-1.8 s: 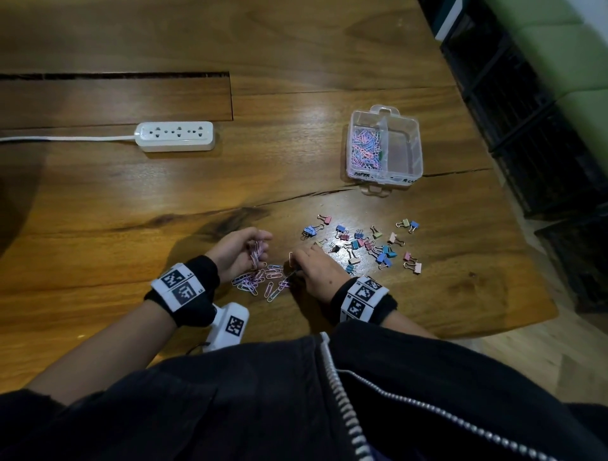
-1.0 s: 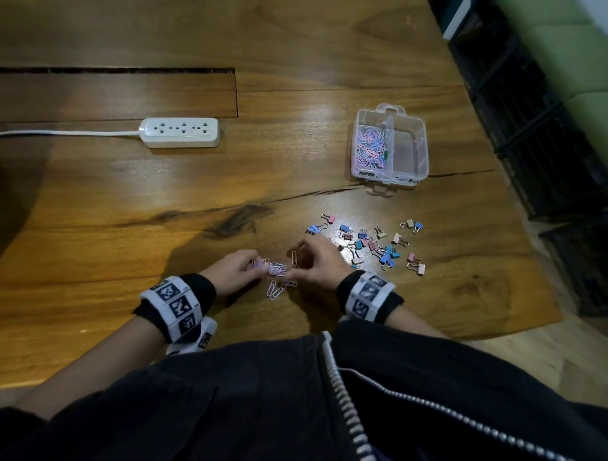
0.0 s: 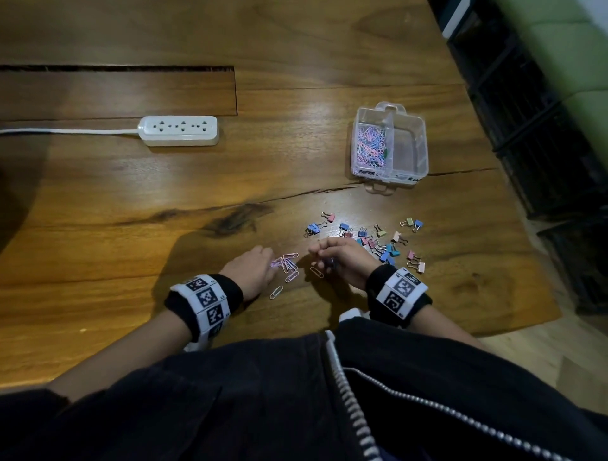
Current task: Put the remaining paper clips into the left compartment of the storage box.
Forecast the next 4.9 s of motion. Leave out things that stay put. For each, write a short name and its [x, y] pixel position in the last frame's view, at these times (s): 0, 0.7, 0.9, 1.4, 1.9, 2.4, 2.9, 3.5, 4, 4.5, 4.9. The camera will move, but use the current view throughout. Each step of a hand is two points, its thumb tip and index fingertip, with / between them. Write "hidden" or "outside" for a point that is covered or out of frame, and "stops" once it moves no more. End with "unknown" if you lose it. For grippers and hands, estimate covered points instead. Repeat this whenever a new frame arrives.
bunch of striped paper clips: [273, 263] [250, 261] [251, 264] [252, 269] [258, 268] [263, 267] [269, 267] [262, 270] [286, 273] [274, 261] [273, 273]
small bunch of striped paper clips: [323, 267] hidden hidden hidden hidden hidden [329, 255] [337, 264] [343, 273] [306, 274] [312, 270]
left hand: [278, 262]/[269, 261] [265, 241]/[271, 251] [267, 263]/[252, 267] [254, 254]/[254, 264] [283, 261]/[267, 264] [280, 260]/[274, 269] [295, 274]/[274, 277] [280, 258]/[280, 260] [304, 278]/[289, 268] [288, 249]/[283, 254] [285, 273]/[277, 264]
right hand: [320, 254]/[312, 253] [313, 270]/[317, 273] [316, 252]/[308, 249] [274, 267]/[286, 247] [287, 266]/[285, 250] [302, 264]/[296, 245] [322, 241]/[315, 243] [298, 273]/[304, 272] [327, 249]/[329, 263] [307, 269]/[310, 271] [311, 274]/[317, 275]

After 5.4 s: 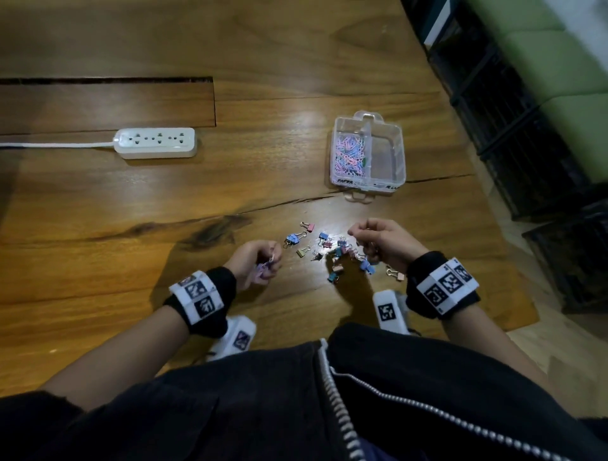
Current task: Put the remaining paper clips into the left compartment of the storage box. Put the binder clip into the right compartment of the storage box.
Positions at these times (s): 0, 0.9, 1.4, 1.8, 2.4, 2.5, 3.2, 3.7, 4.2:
bunch of striped paper clips: [262, 270] [355, 144] hidden hidden hidden hidden hidden hidden hidden
pink binder clip: [309, 227] [309, 227] [310, 228] hidden hidden hidden hidden [397, 178] [397, 178]
blue binder clip: [293, 239] [293, 239] [294, 238] hidden hidden hidden hidden [393, 168] [393, 168]
left hand: [271, 254]/[276, 260] [362, 111]/[348, 142] [311, 227]/[305, 200] [315, 255]/[329, 229] [335, 249]/[339, 250] [336, 248]/[343, 249] [400, 168]/[402, 161] [336, 259]/[349, 241] [331, 255]/[331, 252]
right hand: [352, 234]/[352, 235] [399, 155]/[388, 152] [385, 265]/[388, 223] [379, 268]/[374, 235] [383, 260]/[380, 251] [383, 259]/[382, 249] [387, 259]/[379, 253] [400, 259]/[397, 257] [413, 194]/[415, 189]

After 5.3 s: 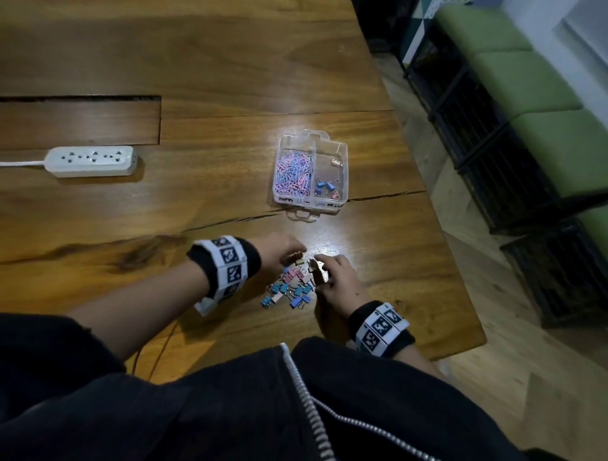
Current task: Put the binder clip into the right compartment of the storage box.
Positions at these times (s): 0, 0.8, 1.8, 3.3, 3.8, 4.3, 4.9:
left hand: [287, 266]/[308, 246] [285, 264]/[290, 265] [285, 275]/[311, 264] [275, 296]/[293, 265] [279, 303]/[285, 284] [278, 292]/[281, 287] [300, 234]/[303, 225]
right hand: [319, 287]/[313, 256] [328, 274]/[322, 271] [340, 177]/[337, 176] [336, 290]/[330, 283] [336, 274]/[334, 266] [333, 192]/[330, 182] [313, 291]/[307, 283]

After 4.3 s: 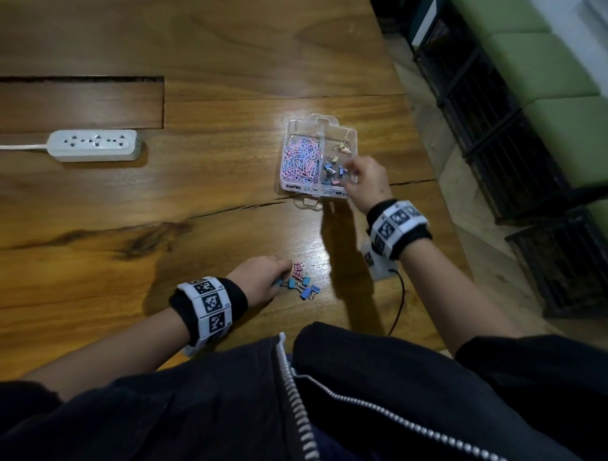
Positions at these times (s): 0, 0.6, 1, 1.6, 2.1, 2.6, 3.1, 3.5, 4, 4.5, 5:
dark blue binder clip: [306, 294] [306, 294] [306, 294] [306, 294] [312, 287] [317, 285] [327, 276] hidden hidden hidden hidden
teal binder clip: hidden [288, 285] [288, 285] hidden hidden [281, 249] [277, 257] hidden hidden hidden hidden
teal binder clip: hidden [294, 274] [294, 274] [294, 274] [294, 274] [294, 274] [294, 274] [290, 276] [302, 273] [318, 256] [323, 249]
left hand: [285, 281]/[289, 275] [309, 222]/[312, 213] [344, 161]/[346, 153] [298, 279]/[307, 264] [292, 276]/[295, 273] [276, 243]/[285, 235] [286, 250]/[293, 245] [297, 275]/[292, 271] [317, 260]/[306, 249] [306, 255]/[296, 259] [326, 250]/[318, 238]
right hand: [343, 180]/[339, 169] [320, 280]/[314, 272] [328, 279]/[324, 272] [339, 285]/[338, 279] [313, 272]/[320, 270] [312, 276]/[316, 273] [328, 257]/[323, 261] [323, 278]/[325, 273] [346, 242]/[347, 235] [338, 251]/[336, 243] [352, 253]/[347, 248]

